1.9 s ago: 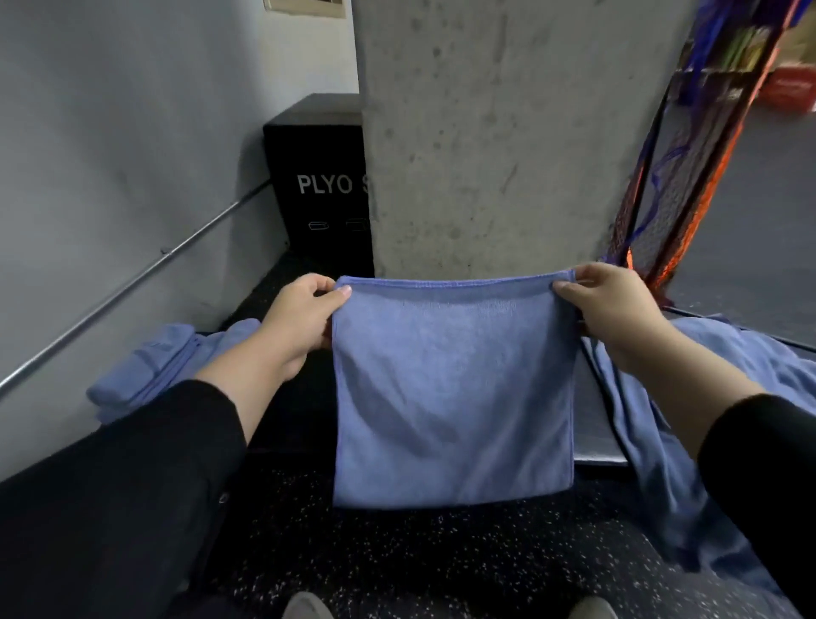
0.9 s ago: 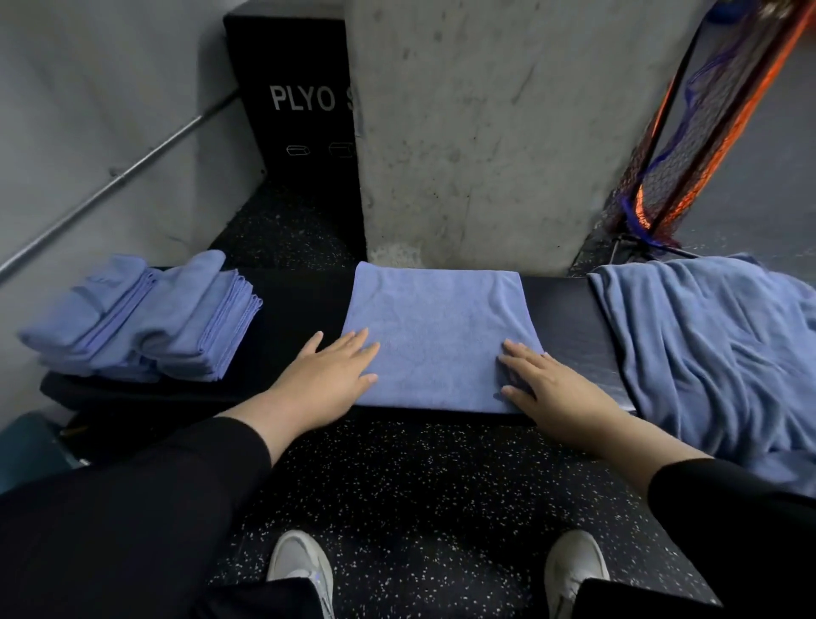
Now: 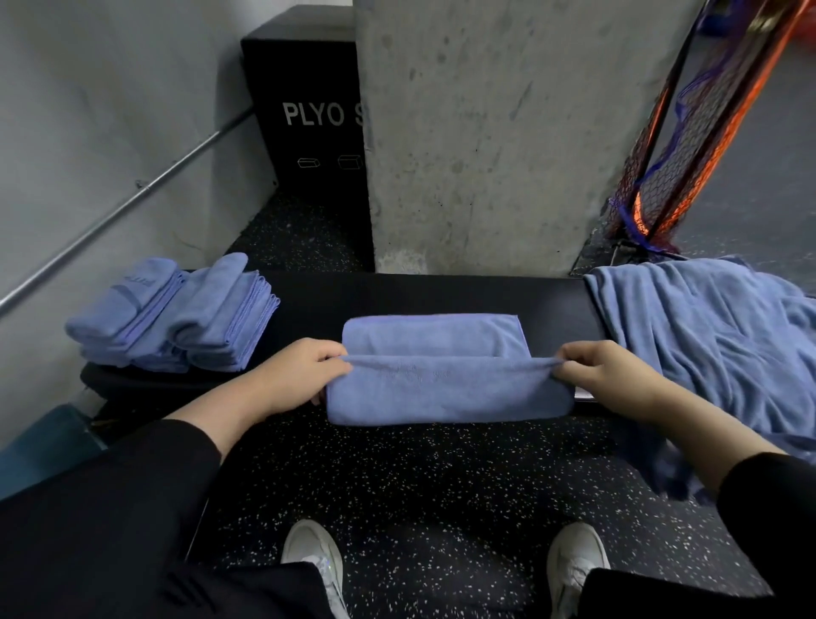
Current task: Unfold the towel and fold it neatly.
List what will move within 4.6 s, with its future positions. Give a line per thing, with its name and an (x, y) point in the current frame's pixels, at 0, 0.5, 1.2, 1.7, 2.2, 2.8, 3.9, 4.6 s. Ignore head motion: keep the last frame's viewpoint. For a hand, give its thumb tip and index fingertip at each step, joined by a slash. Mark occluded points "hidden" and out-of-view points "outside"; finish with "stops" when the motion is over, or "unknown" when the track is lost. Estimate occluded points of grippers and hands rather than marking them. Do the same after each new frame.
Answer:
blue microfiber towel: (446, 373) (441, 355) (436, 355) (430, 342) (435, 329) (444, 327) (447, 344) (442, 349)
left hand: (344, 365)/(328, 380) (339, 316)/(333, 332) (404, 355)/(412, 324) (388, 353)/(397, 326) (386, 349)/(389, 346) (410, 388)/(418, 367) (411, 319)/(410, 291) (426, 348)/(426, 318)
right hand: (555, 370)/(562, 385) (521, 304)/(532, 324) (439, 363)/(451, 336) (449, 334)/(445, 317) (443, 349)/(440, 331) (473, 418)/(463, 380) (486, 300)/(493, 321) (462, 354)/(459, 325)

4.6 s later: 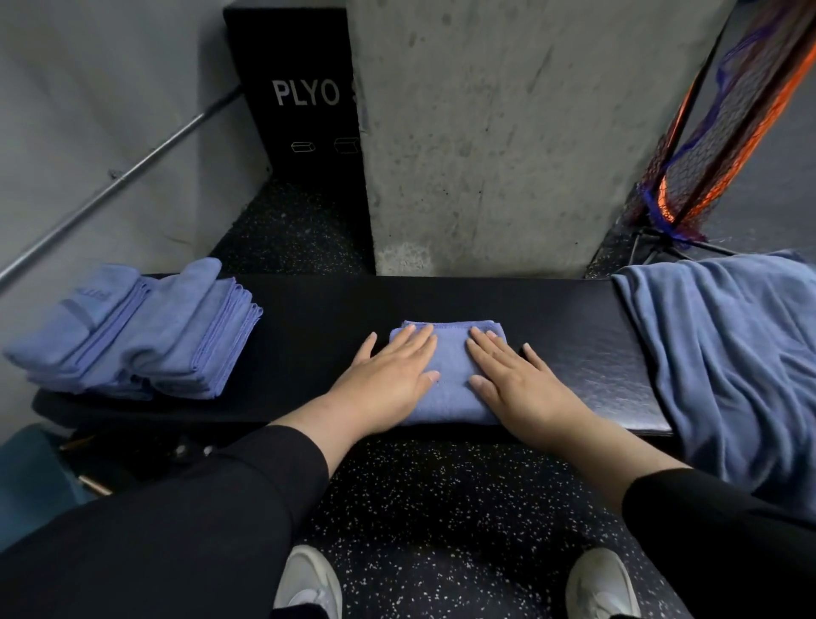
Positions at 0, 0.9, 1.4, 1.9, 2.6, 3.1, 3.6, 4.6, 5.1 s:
blue microfiber towel: (450, 370) (455, 367) (455, 362) (449, 357) (438, 322) (430, 337) (397, 325) (128, 289) (136, 308)
left hand: (431, 369)/(431, 331) (432, 403)/(430, 390) (424, 345)/(410, 351) (434, 357)/(436, 321) (423, 320)/(426, 343) (422, 282)/(434, 303) (392, 341)/(388, 327) (16, 320)/(17, 319) outside
right hand: (474, 379)/(470, 339) (497, 393)/(497, 384) (488, 360)/(499, 347) (462, 382)/(460, 338) (462, 352)/(469, 314) (446, 310)/(452, 297) (405, 293)/(403, 302) (108, 247)/(126, 230) (129, 261)/(150, 244)

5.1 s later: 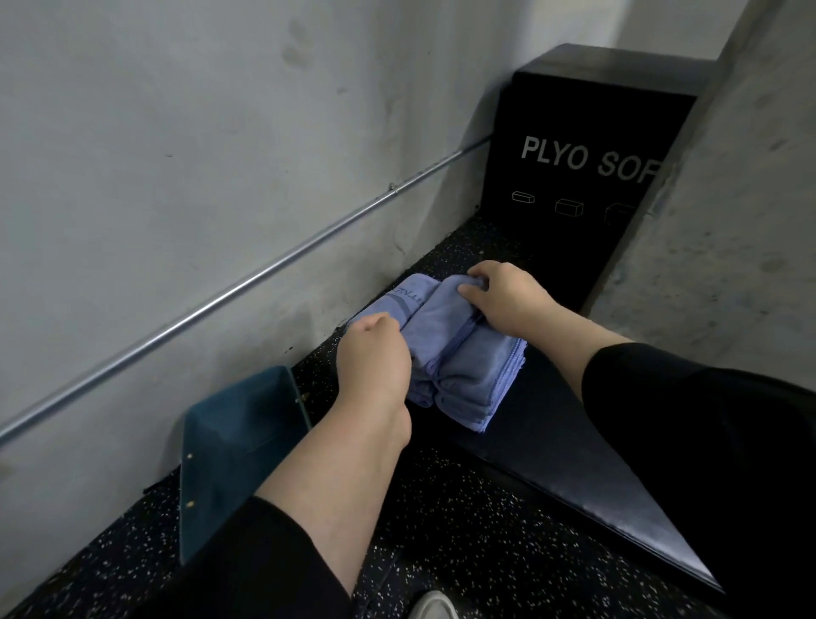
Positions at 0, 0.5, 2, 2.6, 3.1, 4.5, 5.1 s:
blue microfiber towel: hidden hidden outside outside (792, 467) outside outside
left hand: (388, 327)/(399, 322) (517, 311)/(538, 331) outside outside (761, 393)/(784, 418) outside outside
right hand: (460, 286)/(469, 273) (615, 319)/(606, 311) outside outside (790, 563)/(796, 468) outside outside

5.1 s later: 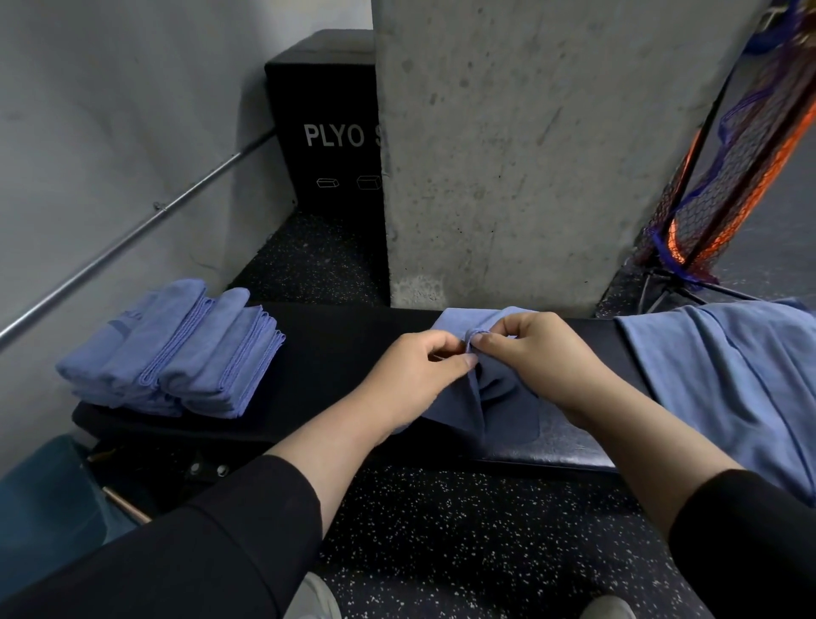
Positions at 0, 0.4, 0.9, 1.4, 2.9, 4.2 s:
blue microfiber towel: (485, 383) (464, 372) (442, 356) (440, 287) (462, 388) (465, 406)
left hand: (472, 354)/(475, 361) (440, 331)/(437, 344) (366, 317)/(356, 348) (348, 234)/(365, 226) (356, 381)/(345, 408) (400, 366)/(389, 387)
right hand: (469, 331)/(492, 359) (512, 403)/(541, 397) (577, 321)/(567, 335) (548, 226)/(539, 236) (569, 397)/(588, 417) (533, 368)/(547, 391)

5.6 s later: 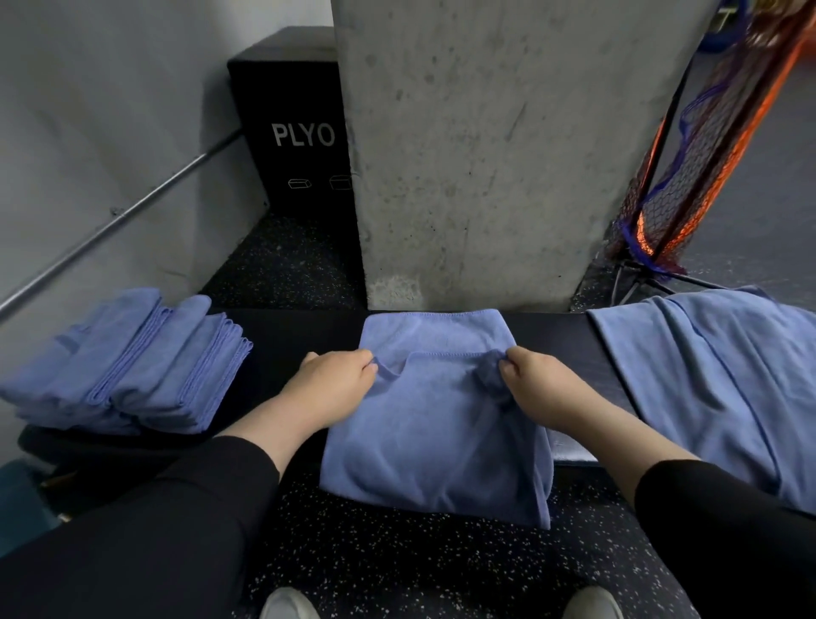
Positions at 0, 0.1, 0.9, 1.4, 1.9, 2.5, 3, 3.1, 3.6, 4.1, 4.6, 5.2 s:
blue microfiber towel: (440, 415) (439, 422) (446, 417) (445, 422) (407, 407) (435, 402) (466, 435) (463, 424) (457, 396) (443, 375) (438, 370) (444, 366)
left hand: (370, 358)/(361, 380) (366, 371)/(352, 395) (368, 337)/(378, 310) (385, 344)/(376, 353) (331, 289)/(331, 302) (309, 297)/(295, 327) (328, 341)/(336, 354) (329, 329)/(338, 344) (435, 367)/(438, 335) (437, 407)/(438, 364) (482, 443)/(480, 387) (481, 446)/(481, 387)
right hand: (505, 357)/(516, 379) (506, 372)/(519, 393) (498, 343)/(500, 311) (493, 355)/(491, 344) (519, 366)/(529, 357) (618, 295)/(609, 299) (601, 313)/(588, 313) (596, 304)/(584, 308) (512, 335)/(530, 320) (539, 403)/(536, 390) (529, 418)/(552, 430) (571, 394)/(550, 391)

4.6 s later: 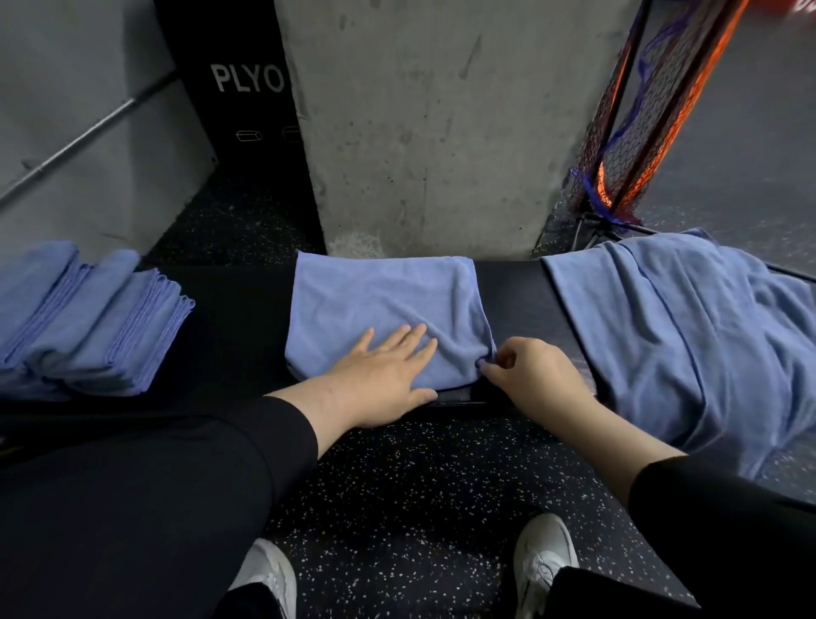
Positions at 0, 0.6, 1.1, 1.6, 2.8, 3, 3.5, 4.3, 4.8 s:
left hand: (433, 388)/(433, 335) (433, 390)/(434, 334) (432, 391)/(434, 335) (432, 391)/(435, 335) (298, 349)/(292, 366) (289, 336)/(292, 355) (268, 381)/(275, 396) (352, 401)/(363, 354) (300, 408)/(312, 379)
right hand: (479, 361)/(501, 371) (518, 335)/(498, 333) (507, 324)/(491, 323) (503, 344)/(504, 339) (351, 398)/(341, 353) (352, 400)/(342, 352) (355, 407)/(346, 357) (512, 372)/(517, 368) (510, 377)/(501, 368)

